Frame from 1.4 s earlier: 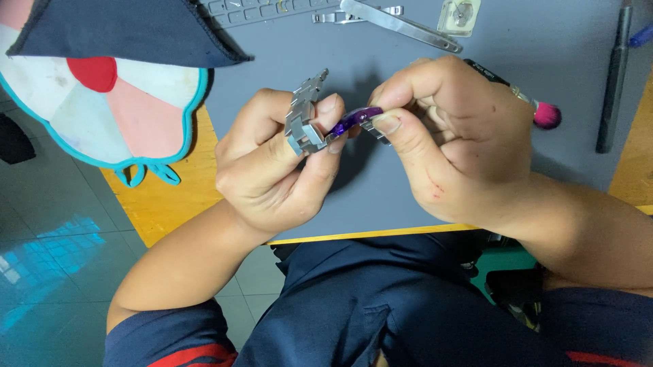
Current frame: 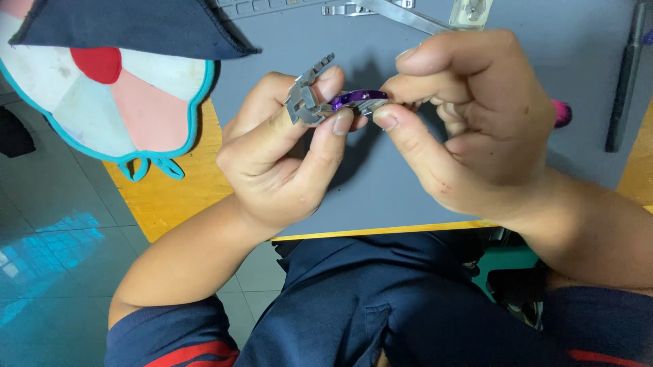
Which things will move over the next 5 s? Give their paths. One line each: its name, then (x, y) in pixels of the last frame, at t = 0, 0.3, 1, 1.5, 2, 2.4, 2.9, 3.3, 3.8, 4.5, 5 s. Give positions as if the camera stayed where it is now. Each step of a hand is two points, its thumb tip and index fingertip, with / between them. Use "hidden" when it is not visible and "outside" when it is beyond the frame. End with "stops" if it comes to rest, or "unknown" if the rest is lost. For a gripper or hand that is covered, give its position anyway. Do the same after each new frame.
purple wristwatch with silver metal bracelet: (356, 100) (356, 101) (365, 106) (374, 123) (363, 143) (348, 138) (351, 142) (342, 139) (342, 147) (341, 143) (335, 138)
left hand: (343, 113)/(333, 77) (342, 115)/(331, 78) (347, 113)/(345, 85) (394, 169)/(380, 78) (373, 154)/(369, 149) (359, 146)/(349, 150) (363, 142)/(359, 145) (357, 141)/(351, 143) (353, 150)/(348, 154) (359, 150)/(354, 152) (350, 143)/(347, 148)
right hand: (379, 97)/(418, 64) (380, 101)/(407, 73) (380, 104)/(384, 90) (396, 118)/(386, 117) (395, 141)/(383, 139) (388, 138)/(364, 119) (383, 144)/(412, 158) (377, 141)/(379, 144) (375, 144)/(379, 155) (362, 137)/(368, 145) (354, 138)/(370, 136)

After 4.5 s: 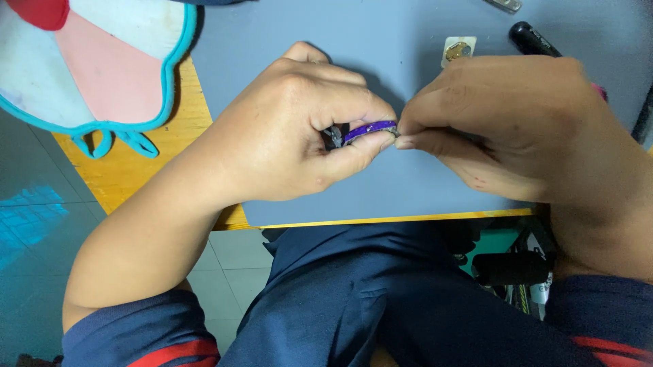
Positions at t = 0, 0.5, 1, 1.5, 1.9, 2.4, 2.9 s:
purple wristwatch with silver metal bracelet: (369, 129) (363, 124) (367, 127) (369, 122) (371, 115) (369, 117) (369, 124)
left hand: (392, 140)/(384, 141) (383, 130)/(378, 136) (392, 124)/(394, 118) stops
right hand: (396, 124)/(402, 134) (388, 125)/(405, 123) (404, 123)/(413, 106) (406, 114)/(419, 115) (412, 107)/(422, 111) (413, 105)/(425, 112) (410, 113)/(419, 115)

